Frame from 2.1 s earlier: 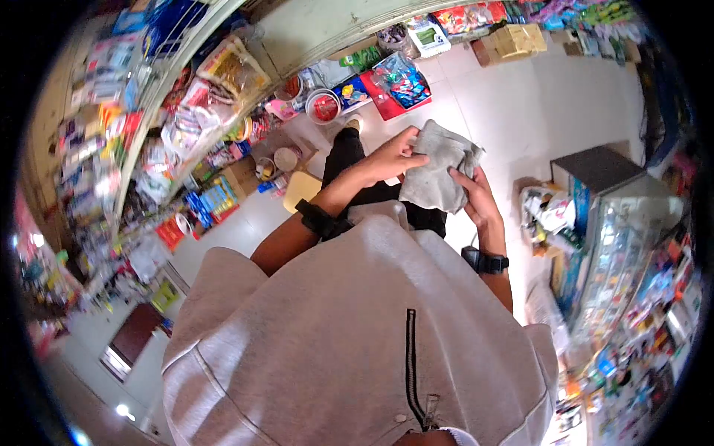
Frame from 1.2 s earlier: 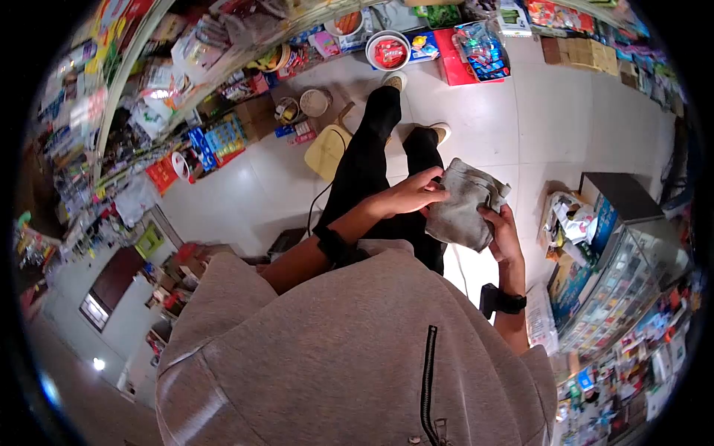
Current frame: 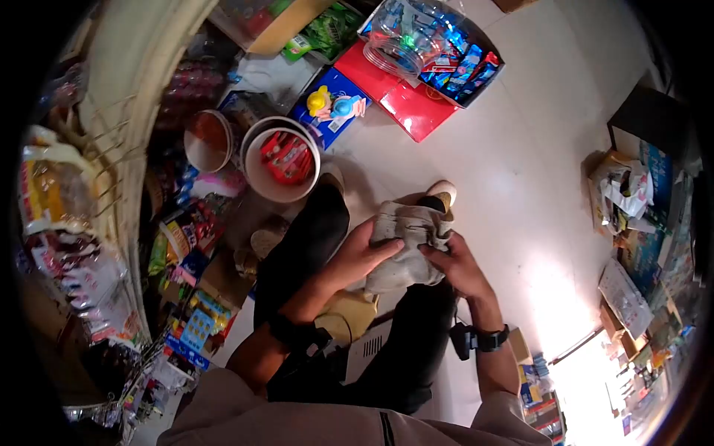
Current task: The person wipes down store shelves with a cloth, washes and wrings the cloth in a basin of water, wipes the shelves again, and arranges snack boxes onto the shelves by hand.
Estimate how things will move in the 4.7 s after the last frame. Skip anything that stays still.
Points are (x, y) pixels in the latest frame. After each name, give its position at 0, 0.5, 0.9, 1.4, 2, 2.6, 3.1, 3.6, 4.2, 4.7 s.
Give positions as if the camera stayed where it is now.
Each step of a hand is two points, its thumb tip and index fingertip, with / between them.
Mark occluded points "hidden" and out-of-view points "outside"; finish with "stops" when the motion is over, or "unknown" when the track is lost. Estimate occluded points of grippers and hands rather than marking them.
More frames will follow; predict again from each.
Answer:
grey cloth: (408, 244) (414, 212) (403, 302) (303, 334) (292, 299) (289, 285) (285, 285) (287, 269) (298, 266) (300, 272)
long blue cookie box: (187, 353) (187, 353) (187, 353) (187, 353) (187, 353) (187, 353) (189, 356) (191, 358) (77, 326) hidden
left hand: (407, 244)/(409, 227) (409, 211)/(402, 179) (357, 306)/(362, 281) (295, 337)/(287, 311) (227, 314)/(224, 301) (234, 339)/(232, 338) (206, 367)/(202, 373) (205, 376)/(196, 377) unknown
right hand: (425, 250)/(422, 231) (420, 211)/(419, 191) (414, 307)/(415, 287) (306, 344)/(310, 319) (279, 300)/(283, 273) (278, 288)/(280, 259) (273, 288)/(275, 257) (281, 268)/(280, 251) (296, 270)/(291, 250) (301, 281)/(293, 257)

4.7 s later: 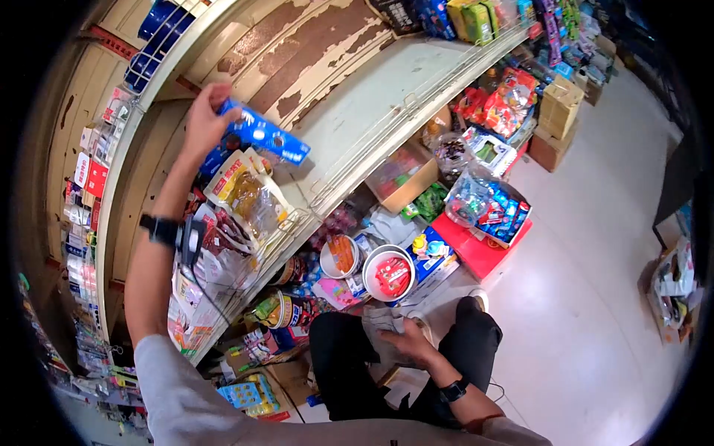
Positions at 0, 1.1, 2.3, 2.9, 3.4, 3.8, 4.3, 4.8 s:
grey cloth: (383, 331) (386, 302) (353, 347) (368, 340) (368, 344) (369, 344) (333, 342) (352, 339)
long blue cookie box: (263, 132) (274, 114) hidden hidden hidden hidden hidden hidden
left hand: (241, 110)/(235, 87) (258, 90)/(268, 76) outside (205, 425)/(216, 426) (202, 418)/(213, 417) (240, 422)/(244, 421) (276, 419)/(280, 416) (280, 421)/(285, 417)
right hand: (382, 335)/(382, 321) (381, 323)/(379, 309) (364, 332)/(366, 319) (372, 325)/(374, 314) (374, 330)/(376, 320) (379, 332)/(379, 320) (349, 346)/(350, 334) (359, 344)/(362, 336)

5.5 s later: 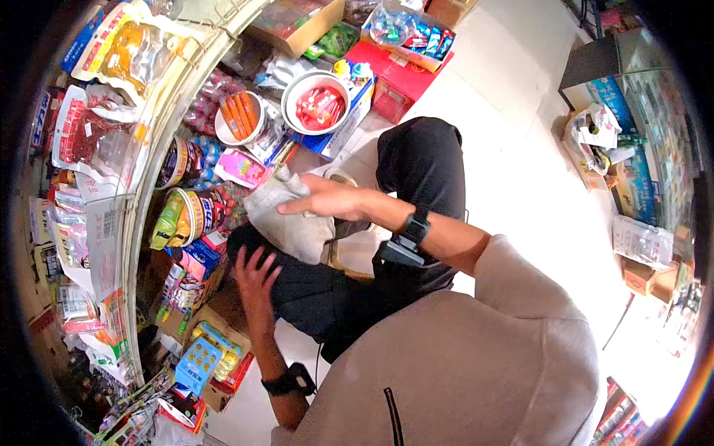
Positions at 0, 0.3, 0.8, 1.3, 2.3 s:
grey cloth: (288, 217) (372, 137) (406, 70) (386, 80) (352, 102)
left hand: (261, 267)/(248, 250) (289, 219)/(274, 201) (250, 270)/(249, 262) (208, 280)/(192, 286) (215, 280)/(192, 281)
right hand: (283, 208)/(277, 193) (376, 122)/(373, 115) (429, 60)/(413, 50) (390, 78)/(384, 80) (281, 242)/(280, 248)

